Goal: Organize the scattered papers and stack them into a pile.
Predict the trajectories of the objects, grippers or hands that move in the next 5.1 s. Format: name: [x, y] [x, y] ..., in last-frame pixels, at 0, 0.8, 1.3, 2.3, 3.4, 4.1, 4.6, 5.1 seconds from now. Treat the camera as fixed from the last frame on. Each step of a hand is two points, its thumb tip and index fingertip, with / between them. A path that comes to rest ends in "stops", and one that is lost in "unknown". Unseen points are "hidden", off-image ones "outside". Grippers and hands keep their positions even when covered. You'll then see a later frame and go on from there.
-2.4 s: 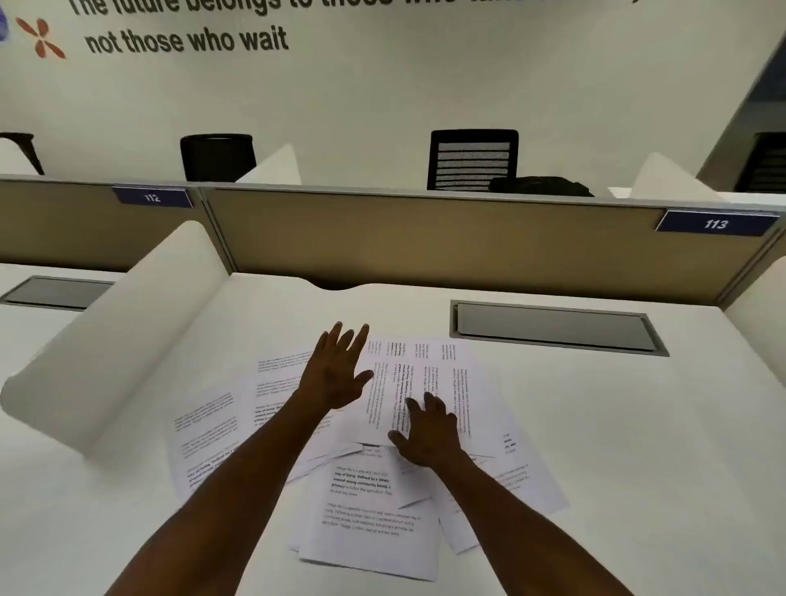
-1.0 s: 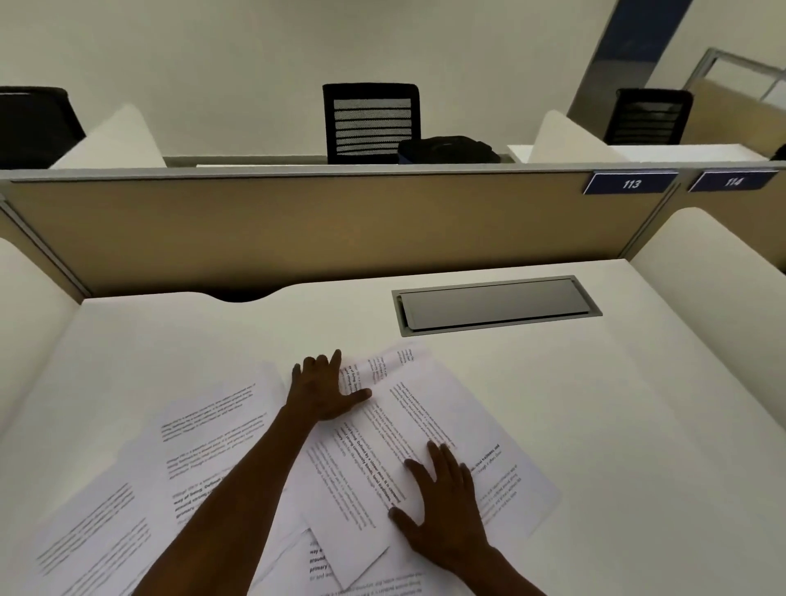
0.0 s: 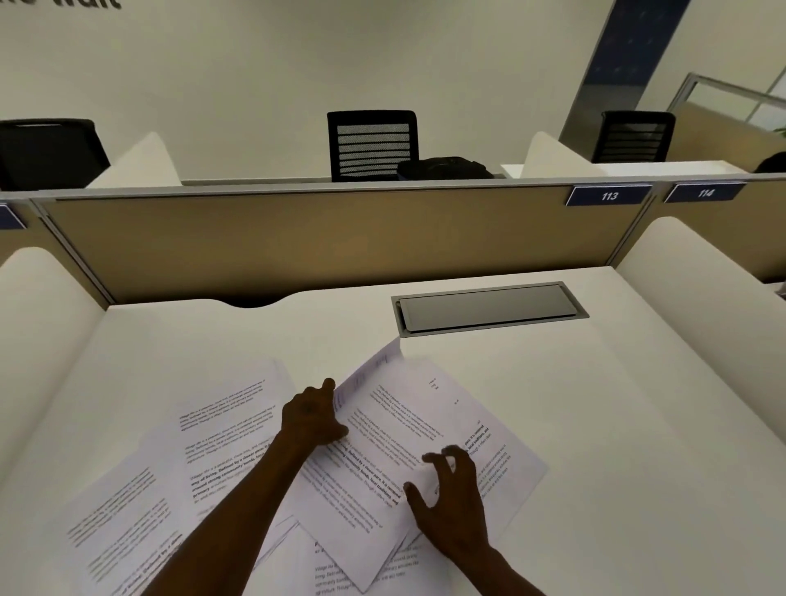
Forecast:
stack of printed papers: [375, 461] [397, 480] [469, 472] [468, 466] [464, 453] [495, 451] [480, 462] [481, 477]
left hand: [348, 430]/[329, 389] [360, 473]/[366, 461] [441, 503]/[430, 486] [435, 539]/[414, 495] [434, 555]/[435, 524] [418, 481]/[381, 444] [433, 459]/[373, 444] [444, 468]/[407, 449]
right hand: [404, 486]/[422, 454] [432, 470]/[462, 442] [496, 450]/[500, 429] [481, 435]/[494, 406] [479, 426]/[486, 412] [529, 435]/[524, 416] [505, 436]/[501, 419] [501, 453]/[501, 434]

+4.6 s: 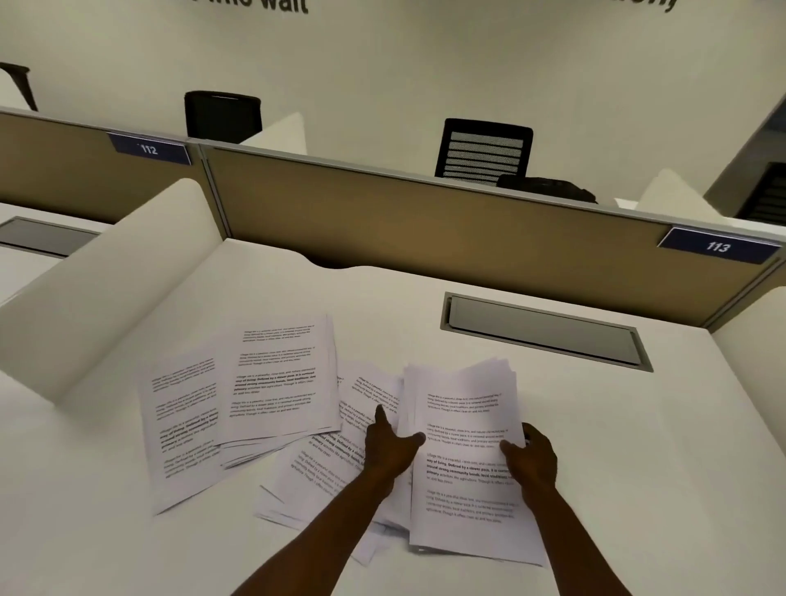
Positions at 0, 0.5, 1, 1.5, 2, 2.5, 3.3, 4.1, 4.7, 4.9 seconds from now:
stack of printed papers: [469, 457] [466, 471] [484, 488] [510, 400] [506, 411] [496, 419] [517, 436] stops
bunch of printed sheets: [332, 455] [332, 455] [332, 455] [332, 455] [332, 455] [332, 455] [352, 457] [371, 488] [393, 445] [377, 459]
left hand: [424, 433]/[378, 403] [430, 444]/[406, 418] [456, 470]/[447, 432] [463, 409]/[454, 379] [464, 426]/[454, 400] [441, 437]/[425, 418] [384, 550]/[373, 479] [339, 477]/[323, 454] [358, 450]/[375, 457] [348, 449]/[347, 432]
right hand: [502, 443]/[505, 429] [492, 457]/[500, 442] [511, 467]/[532, 457] [534, 410]/[540, 394] [519, 439]/[533, 422] [513, 446]/[533, 426] [436, 476]/[463, 450] [409, 481]/[421, 451] [428, 435]/[429, 398] [420, 438]/[434, 410]

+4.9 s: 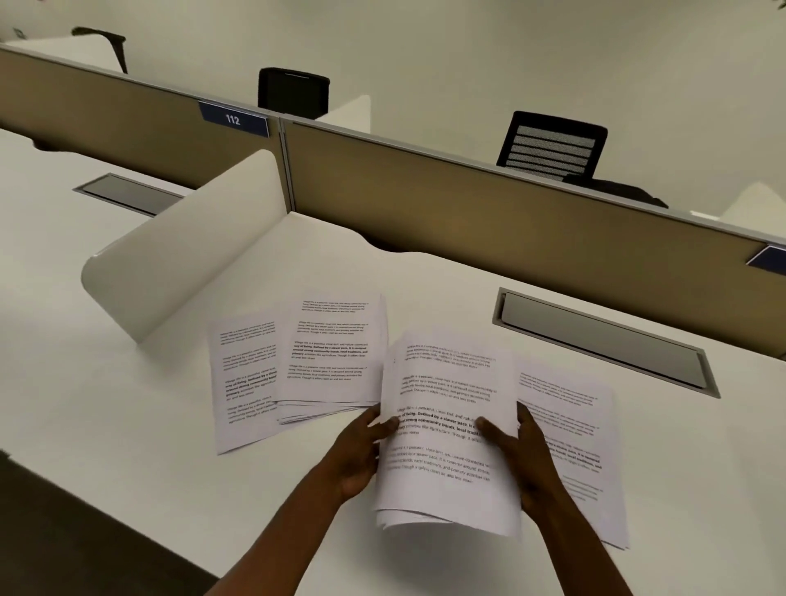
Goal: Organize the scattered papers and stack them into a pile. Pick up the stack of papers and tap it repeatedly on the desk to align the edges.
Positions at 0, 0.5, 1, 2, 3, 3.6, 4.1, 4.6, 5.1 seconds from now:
stack of printed papers: [572, 445] [572, 445] [572, 445] [572, 445] [535, 440] [545, 441] [540, 446] [522, 460] [453, 352]
bunch of printed sheets: [448, 430] [367, 407] [313, 329] [329, 346] hidden hidden hidden hidden hidden
small pile of printed sheets: [332, 350] [332, 350] [334, 361] [338, 379] hidden hidden hidden hidden hidden
left hand: [403, 422]/[399, 407] [352, 407]/[340, 362] [302, 347]/[291, 338] [321, 351]/[302, 337] [504, 417]/[498, 401] [531, 413]/[505, 386] [531, 419]/[511, 404] [516, 440]/[502, 428] [426, 378]/[411, 358]
right hand: [476, 422]/[490, 398] [414, 396]/[426, 375] [370, 334]/[375, 328] [378, 354]/[393, 337] [581, 435]/[587, 424] [587, 431]/[611, 432] [589, 439]/[603, 435] [565, 449]/[570, 439] [508, 374]/[514, 350]

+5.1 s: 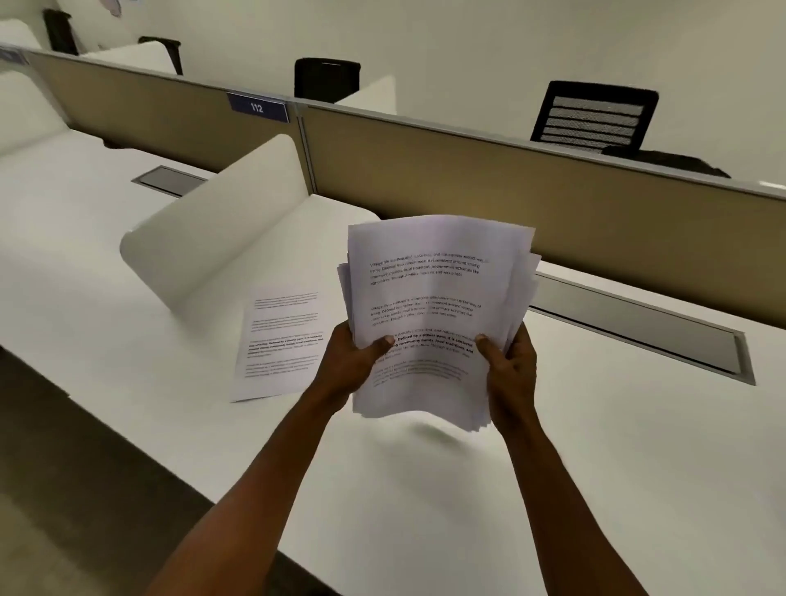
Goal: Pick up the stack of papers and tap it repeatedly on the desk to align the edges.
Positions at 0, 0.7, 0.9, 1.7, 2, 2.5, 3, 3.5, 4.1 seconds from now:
stack of printed papers: [432, 320] [385, 347] [369, 349] [272, 333] [264, 336] [265, 334] [286, 314] [346, 313] [351, 319]
left hand: [395, 340]/[386, 322] [370, 366]/[336, 328] [351, 360]/[324, 333] [238, 332]/[244, 322] [243, 332]/[237, 330] [251, 324]/[241, 319] [259, 318]/[256, 298] [320, 328]/[316, 313] [327, 334]/[320, 309]
right hand: [477, 339]/[488, 316] [417, 367]/[434, 343] [410, 363]/[421, 344] [311, 320]/[317, 312] [297, 324]/[315, 310] [293, 319]/[309, 308] [339, 314]/[333, 303] [390, 334]/[402, 318] [390, 344]/[401, 322]

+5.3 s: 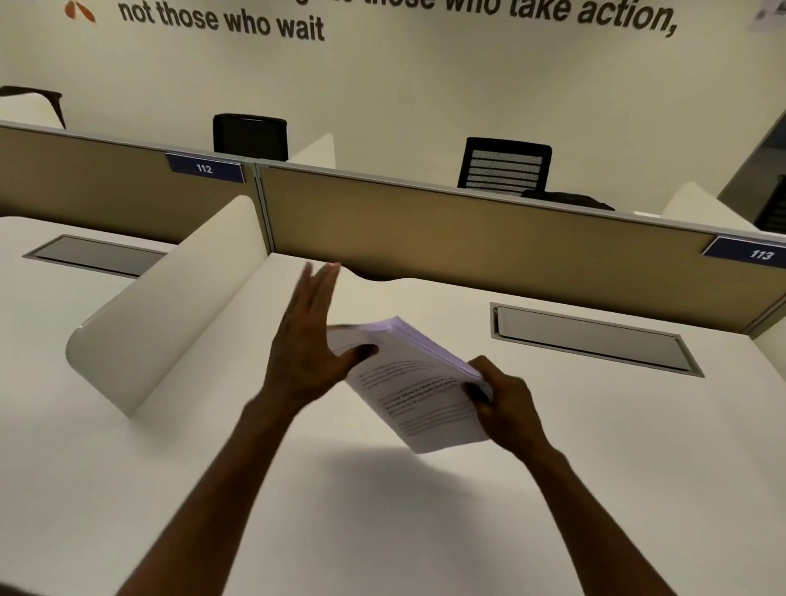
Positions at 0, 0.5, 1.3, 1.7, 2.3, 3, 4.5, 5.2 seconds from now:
stack of printed papers: [411, 385] [397, 399] [402, 413] [398, 410] [397, 403] [402, 371] [398, 380] [389, 370]
left hand: [376, 344]/[335, 266] [339, 370]/[341, 366] [341, 413]/[334, 398] [336, 414]/[330, 394] [337, 411]/[332, 395] [359, 358]/[360, 360] [365, 389]/[343, 352] [338, 336]/[340, 341]
right hand: [468, 384]/[463, 378] [492, 391]/[490, 356] [454, 426]/[461, 411] [450, 429]/[456, 413] [450, 427]/[456, 412] [482, 347]/[483, 315] [433, 411]/[439, 393] [469, 376]/[481, 346]

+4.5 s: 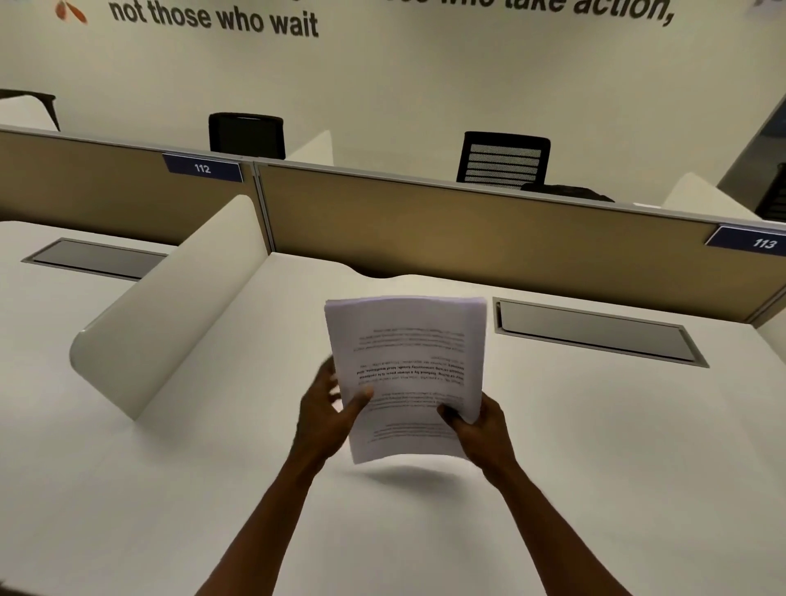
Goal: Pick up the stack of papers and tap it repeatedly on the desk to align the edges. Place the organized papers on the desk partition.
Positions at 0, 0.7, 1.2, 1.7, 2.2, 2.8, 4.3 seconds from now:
stack of printed papers: [405, 377] [396, 367] [404, 388] [401, 399] [405, 402] [416, 363] [406, 378]
left hand: [372, 386]/[349, 350] [344, 334]/[346, 339] [340, 377]/[344, 374] [346, 399]/[338, 384] [347, 412]/[343, 398] [386, 359]/[370, 289] [355, 383]/[350, 379]
right hand: [440, 407]/[446, 389] [476, 371]/[487, 341] [460, 390]/[465, 377] [451, 414]/[460, 398] [452, 424]/[461, 406] [467, 356]/[461, 344] [456, 385]/[467, 378]

